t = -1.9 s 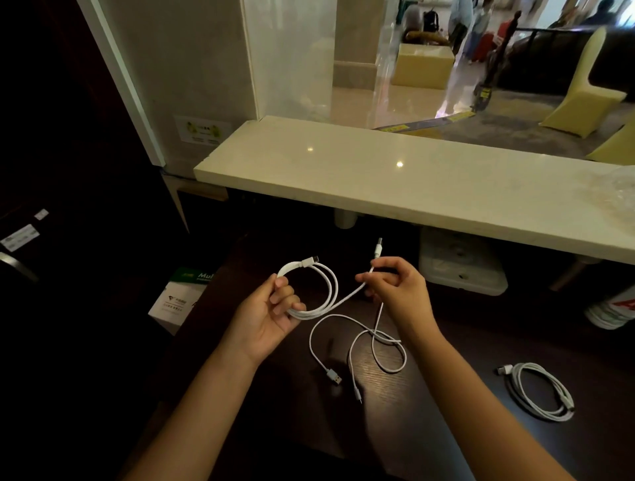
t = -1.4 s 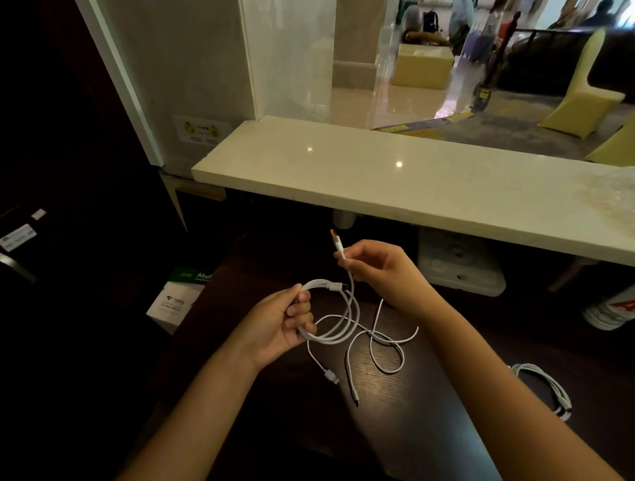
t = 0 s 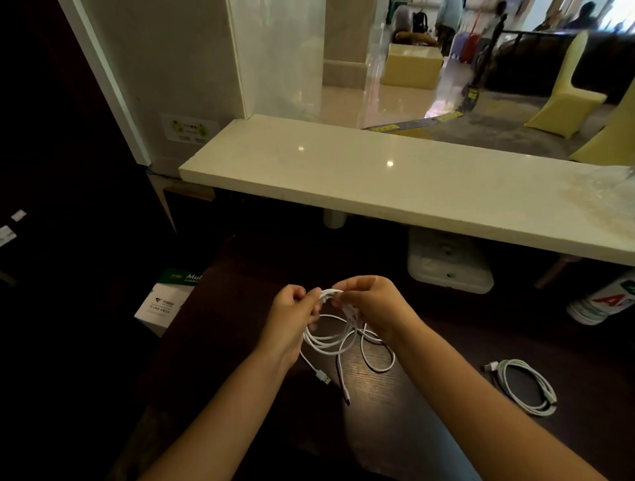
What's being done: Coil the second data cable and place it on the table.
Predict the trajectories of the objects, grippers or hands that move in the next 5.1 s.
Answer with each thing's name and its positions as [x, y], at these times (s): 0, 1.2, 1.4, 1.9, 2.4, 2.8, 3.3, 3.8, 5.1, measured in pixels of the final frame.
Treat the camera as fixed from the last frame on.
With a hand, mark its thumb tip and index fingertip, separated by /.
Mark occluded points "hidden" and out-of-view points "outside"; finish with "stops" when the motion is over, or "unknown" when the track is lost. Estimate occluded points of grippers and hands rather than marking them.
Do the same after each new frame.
white data cable: [330, 322] [338, 308] [333, 300] [332, 305] [332, 302] [339, 305] [415, 328] [549, 381] [528, 386]
left hand: [318, 288]/[312, 298] [328, 278]/[338, 284] [320, 274]/[329, 276] [317, 279]/[324, 284] [313, 279]/[320, 282] [313, 273]/[325, 285] [398, 309]/[402, 301] [521, 362]/[527, 349] [509, 369]/[499, 348]
right hand: [334, 299]/[330, 295] [341, 287]/[331, 291] [344, 292]/[349, 266] [350, 288]/[358, 292] [357, 285]/[358, 273] [356, 289]/[343, 285] [433, 316]/[421, 317] [572, 379]/[559, 373] [546, 384]/[543, 387]

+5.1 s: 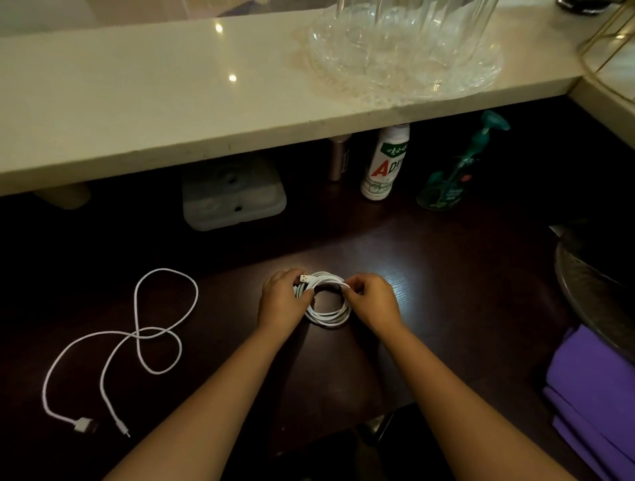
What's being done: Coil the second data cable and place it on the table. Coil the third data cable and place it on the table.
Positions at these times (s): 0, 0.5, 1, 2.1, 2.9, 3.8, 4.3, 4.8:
white data cable: [325, 299] [313, 306] stops
white data cable: [136, 333] [136, 333] [136, 333] [89, 358] outside outside [2, 363] outside
left hand: [310, 288]/[301, 268] [291, 285]/[284, 258] [40, 432]/[19, 401] outside outside outside outside outside
right hand: [342, 286]/[343, 289] [315, 292]/[323, 275] [140, 372]/[128, 329] [18, 366]/[25, 362] [77, 203]/[43, 212] outside outside outside

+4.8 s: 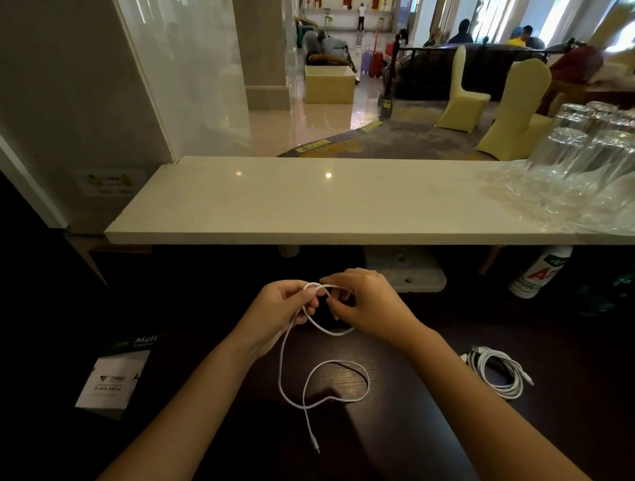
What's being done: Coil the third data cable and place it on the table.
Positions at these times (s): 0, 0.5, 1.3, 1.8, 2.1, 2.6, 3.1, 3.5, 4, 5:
white data cable: [316, 337] [317, 346] [326, 332] [306, 311] [300, 301] [306, 324] [298, 311] [280, 291] [284, 335] [256, 302]
left hand: [315, 289]/[328, 293] [314, 293]/[324, 296] [320, 304]/[330, 313] [305, 269]/[310, 274] [282, 268]/[285, 268] [296, 304]/[301, 314] [294, 292]/[312, 292] [266, 273]/[262, 275] [283, 313]/[285, 319] [245, 287]/[246, 285]
right hand: [324, 293]/[318, 284] [333, 297]/[333, 296] [355, 277]/[342, 277] [355, 275]/[347, 264] [307, 367]/[305, 373] [344, 291]/[347, 301] [297, 310]/[302, 319] [303, 354]/[307, 367] [338, 319]/[351, 325] [285, 345]/[286, 347]

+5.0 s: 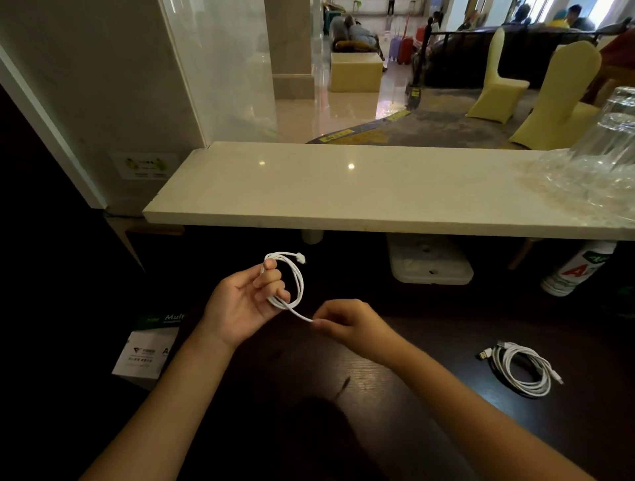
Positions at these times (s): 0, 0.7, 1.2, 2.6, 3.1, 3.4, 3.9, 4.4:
white data cable: [284, 282] [318, 302] [324, 305] [337, 332] [345, 313] [350, 325] [343, 321] [337, 300]
left hand: [274, 266]/[275, 264] [294, 283]/[286, 294] [301, 288]/[317, 292] [322, 303]/[333, 320] [325, 281]/[335, 288] [339, 285]/[351, 288] [330, 290]/[335, 298] [314, 279]/[323, 285]
right hand: [310, 325]/[310, 327] [318, 283]/[316, 279] [337, 293]/[329, 276] [319, 306]/[343, 322] [325, 284]/[335, 287] [313, 270]/[313, 269] [342, 301]/[339, 248] [346, 307]/[358, 288]

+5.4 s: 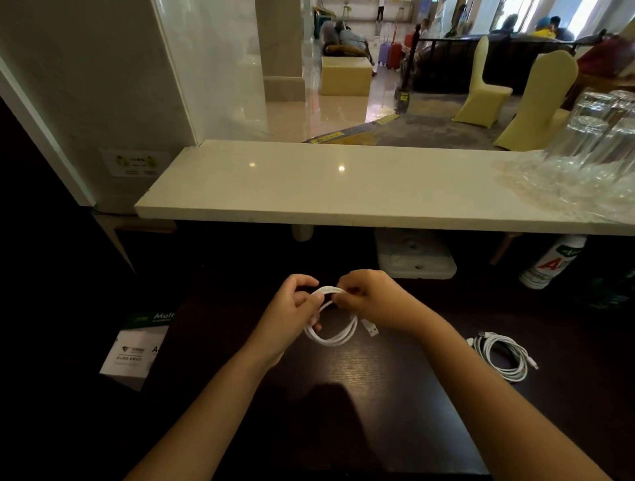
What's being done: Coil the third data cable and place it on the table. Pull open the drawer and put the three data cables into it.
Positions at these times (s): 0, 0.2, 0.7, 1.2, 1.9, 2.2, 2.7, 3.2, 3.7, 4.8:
white data cable: [502, 358] [502, 358] [502, 358] [502, 358] [502, 358] [502, 358] [502, 358] [500, 361] [435, 367] [364, 380]
white data cable: [503, 355] [503, 355] [503, 355] [503, 355] [503, 355] [503, 355] [503, 355] [500, 358] [434, 364] [365, 378]
white data cable: [332, 316] [340, 314] [344, 296] [349, 304] [481, 339] [535, 331] [513, 348] [502, 354] [437, 361] [365, 375]
left hand: [321, 294]/[325, 288] [326, 301]/[335, 300] [335, 279]/[348, 284] [337, 279]/[344, 292] [460, 336]/[467, 322] [516, 331]/[525, 322] [493, 347]/[489, 341] [482, 355]/[472, 347] [417, 362]/[409, 350] [333, 409]/[330, 385]
right hand: [332, 291]/[339, 303] [340, 293]/[343, 307] [349, 272]/[345, 287] [365, 291]/[358, 291] [499, 337]/[501, 340] [557, 334]/[551, 335] [529, 347]/[534, 350] [520, 346]/[515, 345] [454, 354]/[452, 352] [387, 404]/[389, 390]

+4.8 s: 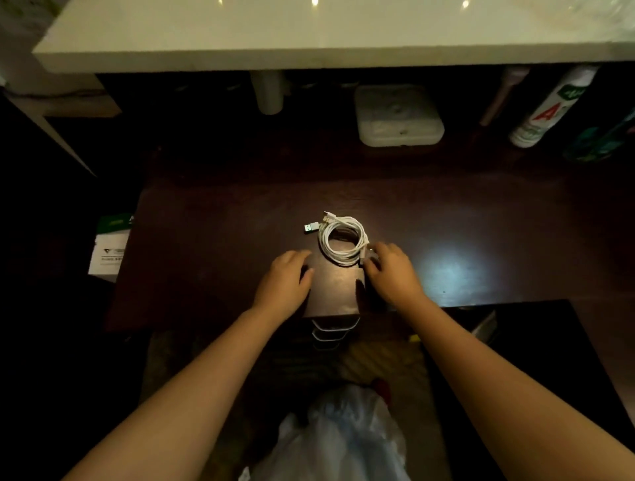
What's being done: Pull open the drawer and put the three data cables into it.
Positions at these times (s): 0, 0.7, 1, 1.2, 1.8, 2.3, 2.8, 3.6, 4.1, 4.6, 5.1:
white data cable: [342, 242] [342, 242] [342, 242] [342, 242] [342, 242] [342, 242] [342, 242] [342, 242] [340, 242] [341, 244] [314, 275]
white data cable: [342, 240] [342, 240] [342, 240] [342, 240] [342, 240] [342, 240] [342, 240] [342, 240] [341, 240] [341, 241] [314, 273]
white data cable: [343, 238] [343, 238] [343, 238] [343, 238] [343, 238] [343, 238] [343, 238] [343, 238] [341, 238] [342, 240] [314, 271]
dark wooden drawer: [335, 321] [335, 321] [335, 321] [335, 321] [359, 356] [365, 379] stops
left hand: [312, 267]/[308, 249] [311, 311]/[304, 280] [314, 336]/[310, 301] [316, 337]/[311, 301] [320, 348]/[319, 308] [325, 351]/[317, 309] [325, 348]/[317, 309] [298, 284]/[285, 274] [335, 241]/[316, 242] [332, 246]/[327, 237] [297, 278]/[296, 269]
right hand: [364, 258]/[367, 248] [354, 346]/[363, 308] [333, 360]/[336, 325] [331, 362]/[334, 323] [338, 439]/[341, 396] outside/[346, 450] outside/[338, 470] [370, 288]/[375, 271] [353, 233]/[356, 220] [353, 241]/[346, 235] [325, 271]/[322, 263]

